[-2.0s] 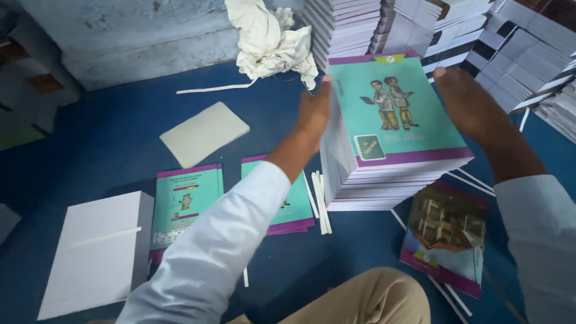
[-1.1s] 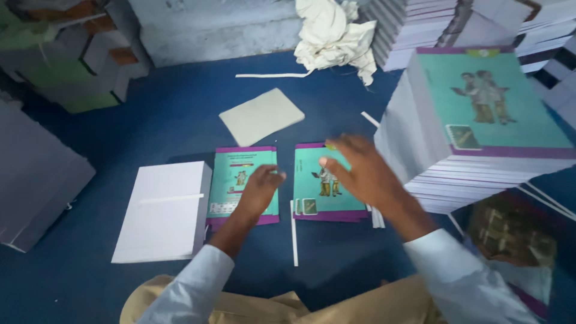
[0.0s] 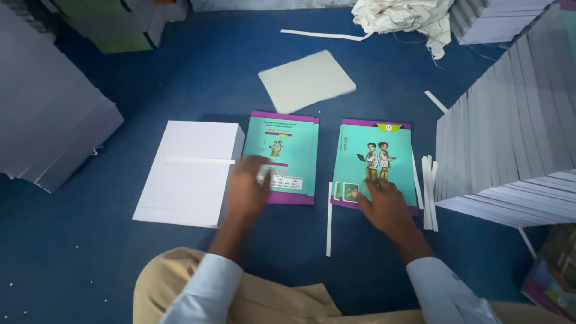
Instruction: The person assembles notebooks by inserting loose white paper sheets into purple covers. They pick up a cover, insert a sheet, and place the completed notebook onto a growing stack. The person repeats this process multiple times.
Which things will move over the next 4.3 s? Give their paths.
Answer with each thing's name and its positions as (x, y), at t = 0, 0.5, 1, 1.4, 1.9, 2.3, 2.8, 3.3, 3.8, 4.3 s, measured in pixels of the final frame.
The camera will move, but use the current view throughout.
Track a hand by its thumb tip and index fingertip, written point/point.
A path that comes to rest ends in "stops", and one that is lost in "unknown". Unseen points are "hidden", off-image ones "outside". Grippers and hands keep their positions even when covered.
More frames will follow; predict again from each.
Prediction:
narrow white paper strip: (200, 160) (192, 160) (194, 160) (193, 191) (251, 214) (303, 234) stops
left hand: (268, 172)/(266, 161) (228, 170)/(221, 157) (228, 164)/(222, 159) (225, 157)/(223, 157) (287, 173)/(286, 170) (292, 184)/(288, 183) (234, 208)/(218, 189) (226, 232)/(210, 205) (222, 227)/(208, 203) (216, 218)/(208, 203)
right hand: (356, 196)/(367, 181) (355, 197)/(366, 183) (355, 198)/(366, 184) (353, 197)/(365, 185) (356, 200)/(366, 186) (361, 200)/(368, 186) (361, 208)/(365, 191) (361, 213)/(363, 193) stops

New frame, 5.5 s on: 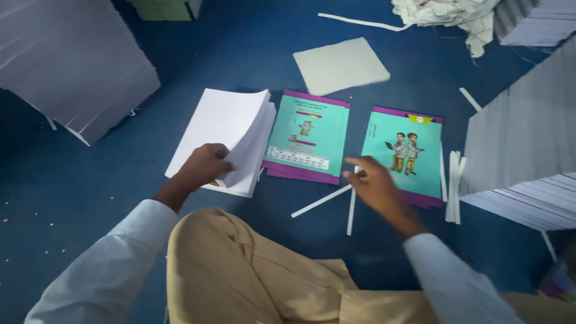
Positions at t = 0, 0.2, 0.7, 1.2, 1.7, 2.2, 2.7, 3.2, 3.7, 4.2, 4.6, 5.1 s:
bundle of white lined sheets: (220, 133) (224, 136) (238, 138) (239, 138) (239, 138) (239, 138) (242, 137) (249, 139) (267, 126) (324, 131) (359, 152) (353, 160)
left hand: (232, 166)/(230, 158) (236, 170)/(234, 162) (249, 175)/(245, 170) (252, 174)/(247, 168) (249, 171)/(244, 167) (248, 172)/(243, 168) (256, 175)/(252, 170) (247, 160)/(244, 162) (216, 140)/(218, 146) (293, 129)/(295, 134) (336, 156)/(335, 143) (327, 159)/(321, 152)
right hand: (345, 174)/(346, 159) (296, 172)/(295, 165) (270, 149)/(268, 153) (272, 150)/(267, 153) (275, 155)/(275, 151) (270, 153)/(270, 150) (256, 144)/(258, 159) (267, 159)/(266, 158) (296, 143)/(293, 137) (359, 156)/(353, 146) (388, 181)/(382, 169) (382, 181)/(381, 170)

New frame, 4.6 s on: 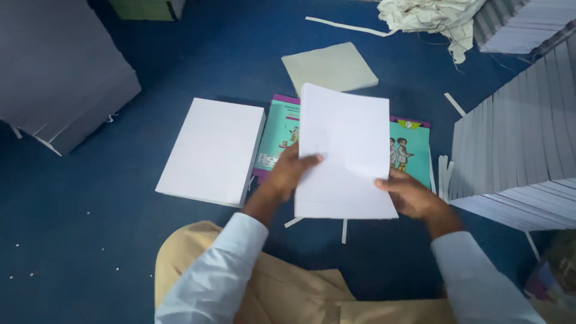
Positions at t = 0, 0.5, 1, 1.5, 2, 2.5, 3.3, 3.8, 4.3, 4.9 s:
bundle of white lined sheets: (345, 153) (338, 160) (322, 144) (270, 158) (329, 148) (336, 142) (342, 172) (353, 186) (364, 203) (365, 161)
left hand: (323, 157)/(321, 144) (314, 160)/(307, 153) (303, 150)/(307, 138) (250, 150)/(269, 129) (306, 148)/(303, 137) (312, 145)/(304, 128) (343, 156)/(358, 137) (350, 178)/(363, 171) (349, 182)/(361, 158) (293, 151)/(306, 157)
right hand: (375, 182)/(368, 169) (370, 183)/(368, 171) (364, 178)/(360, 156) (355, 198)/(343, 174) (368, 177)/(365, 155) (373, 173)/(368, 159) (379, 164)/(393, 125) (365, 191)/(370, 178) (367, 200)/(368, 185) (391, 175)/(389, 164)

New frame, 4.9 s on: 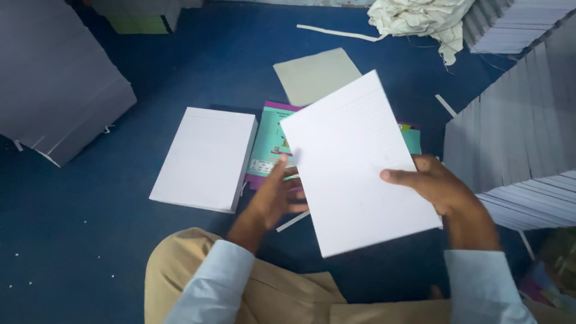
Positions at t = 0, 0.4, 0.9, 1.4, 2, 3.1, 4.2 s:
bundle of white lined sheets: (358, 165) (327, 165) (319, 172) (312, 171) (311, 173) (308, 176) (273, 181)
teal and purple front cover with two cartoon students: (410, 140) (410, 140) (410, 140) (410, 140) (383, 146) (377, 116) (298, 161)
left hand: (284, 156)/(300, 162) (298, 166)/(294, 159) (303, 174)/(293, 161) (296, 174)/(290, 162) (294, 176)/(289, 163) (291, 175)/(285, 166) (271, 158)/(282, 164)
right hand: (384, 177)/(383, 167) (347, 177)/(353, 171) (337, 181)/(341, 178) (352, 176)/(359, 183) (389, 193)/(423, 197) (419, 159)/(419, 155) (341, 197)/(351, 189)

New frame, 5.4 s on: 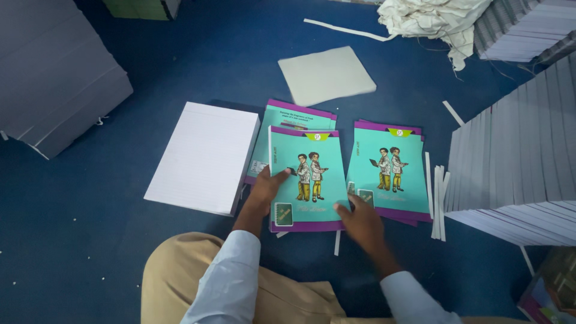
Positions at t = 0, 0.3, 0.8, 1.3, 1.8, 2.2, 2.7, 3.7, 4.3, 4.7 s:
bundle of white lined sheets: (271, 180) (271, 179) (279, 165) (333, 174) (339, 175) (360, 170) (381, 162) (393, 157) (362, 175) (349, 184)
teal and purple front cover with two cartoon students: (310, 179) (311, 178) (318, 172) (335, 174) (340, 174) (362, 170) (382, 161) (395, 157) (363, 174) (350, 183)
teal and purple back cover with white inside: (292, 121) (292, 121) (292, 121) (292, 121) (292, 121) (292, 121) (304, 158) (324, 170) (312, 178) (307, 178)
left hand: (289, 171)/(285, 165) (289, 172)/(286, 164) (298, 168)/(294, 154) (310, 166)/(309, 157) (307, 162)/(309, 158) (304, 195)/(301, 171) (306, 195)/(306, 186) (289, 180)/(275, 164) (296, 187)/(292, 176) (300, 183)/(294, 172)
right hand: (336, 205)/(346, 198) (341, 212)/(356, 197) (343, 189)/(360, 178) (355, 192)/(349, 181) (357, 193)/(354, 179) (377, 190)/(371, 174) (395, 184)/(395, 167) (404, 182)/(395, 164) (378, 191)/(377, 184) (365, 195)/(368, 193)

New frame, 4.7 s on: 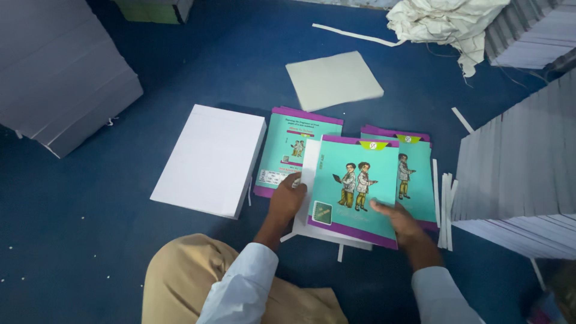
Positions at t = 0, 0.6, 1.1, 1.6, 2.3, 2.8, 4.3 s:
bundle of white lined sheets: (354, 190) (350, 192) (347, 193) (341, 195) (338, 178) (335, 177) (329, 180)
teal and purple front cover with two cartoon students: (355, 189) (351, 191) (347, 193) (342, 194) (339, 177) (336, 176) (330, 179)
teal and purple back cover with white inside: (309, 184) (306, 170) (304, 189) (336, 244) hidden hidden hidden
left hand: (304, 188)/(299, 176) (315, 178)/(307, 176) (311, 180)/(310, 171) (316, 184)/(311, 167) (310, 172)/(303, 152) (313, 172)/(304, 159) (310, 176)/(305, 165)
right hand: (370, 201)/(374, 200) (367, 205)/(368, 199) (362, 206)/(364, 199) (358, 207)/(355, 201) (361, 196)/(370, 186) (357, 195)/(358, 185) (316, 110)/(337, 91)

